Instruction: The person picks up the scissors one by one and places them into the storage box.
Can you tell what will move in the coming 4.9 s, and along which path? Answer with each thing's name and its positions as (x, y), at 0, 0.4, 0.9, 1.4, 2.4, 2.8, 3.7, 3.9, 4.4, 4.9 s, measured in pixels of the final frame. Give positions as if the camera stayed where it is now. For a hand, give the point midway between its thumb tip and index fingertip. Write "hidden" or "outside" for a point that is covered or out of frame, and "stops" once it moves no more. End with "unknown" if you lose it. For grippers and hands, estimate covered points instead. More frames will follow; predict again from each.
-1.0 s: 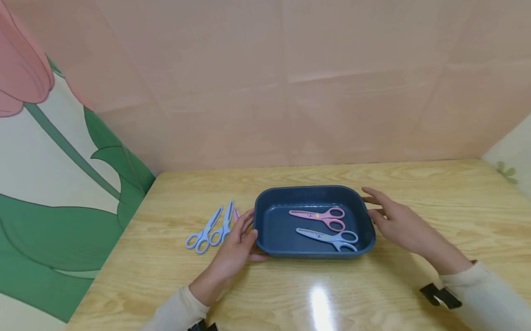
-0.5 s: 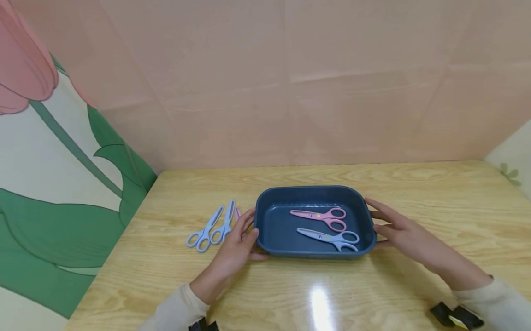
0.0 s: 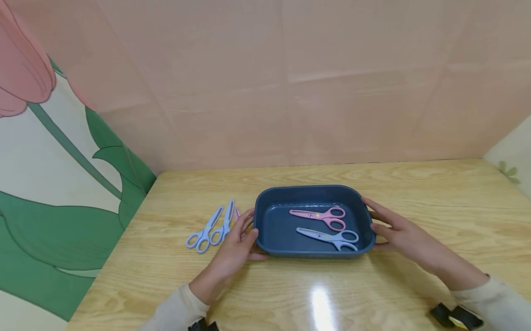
light blue scissors: (205, 232) (205, 232) (205, 232) (205, 232) (206, 231) (207, 230) (203, 219) stops
left hand: (266, 218) (266, 218) (250, 212) (218, 215) (208, 246) (205, 244) (202, 228) (201, 224) (200, 217) (201, 219)

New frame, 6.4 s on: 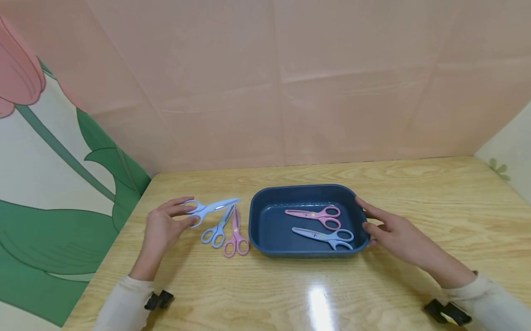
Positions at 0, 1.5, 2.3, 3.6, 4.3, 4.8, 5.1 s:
light blue scissors: (208, 209) (221, 212) (240, 211) (262, 219) (269, 225) (272, 230) (275, 231)
left hand: (206, 213) (218, 215) (237, 214) (259, 220) (268, 226) (273, 228) (274, 229)

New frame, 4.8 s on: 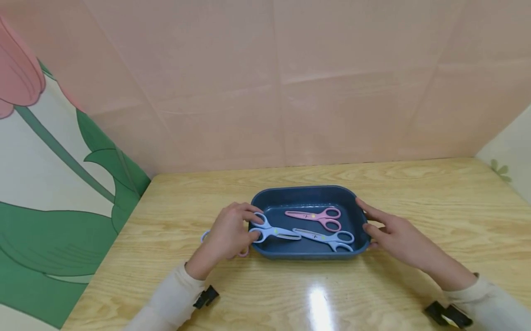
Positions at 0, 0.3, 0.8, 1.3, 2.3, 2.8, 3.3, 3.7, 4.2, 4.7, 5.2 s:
light blue scissors: (272, 231) (275, 232) (279, 230) (284, 231) (288, 242) stops
left hand: (272, 229) (274, 230) (277, 229) (282, 230) (279, 227) (249, 213) (233, 219) (228, 225) (226, 237) (222, 241) (221, 243)

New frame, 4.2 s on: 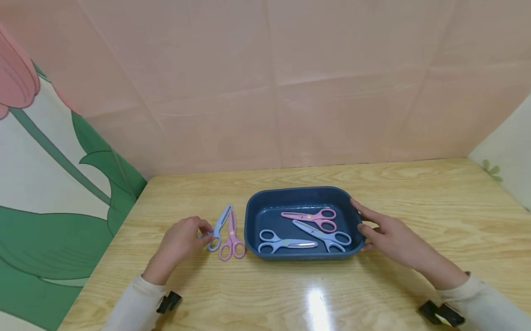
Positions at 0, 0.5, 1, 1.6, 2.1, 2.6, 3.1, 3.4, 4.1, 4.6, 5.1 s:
light blue scissors: (217, 230) (217, 229) (217, 229) (216, 230) (215, 226) (216, 224) (216, 221) stops
left hand: (222, 238) (218, 243) (218, 245) (214, 243) (214, 236) (215, 228) (217, 224) (218, 223) stops

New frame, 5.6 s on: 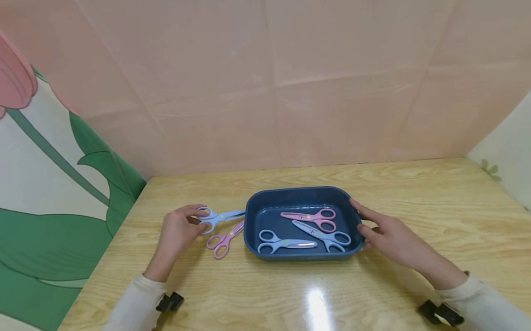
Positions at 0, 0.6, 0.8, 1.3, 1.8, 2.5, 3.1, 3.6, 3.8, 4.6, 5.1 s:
light blue scissors: (219, 218) (219, 217) (218, 215) (216, 213) (213, 209) (222, 208) (237, 208) (247, 209) (250, 212) (258, 221) (264, 223)
left hand: (218, 218) (218, 218) (217, 217) (216, 215) (212, 214) (220, 213) (236, 211) (246, 211) (249, 213) (257, 220) (265, 223)

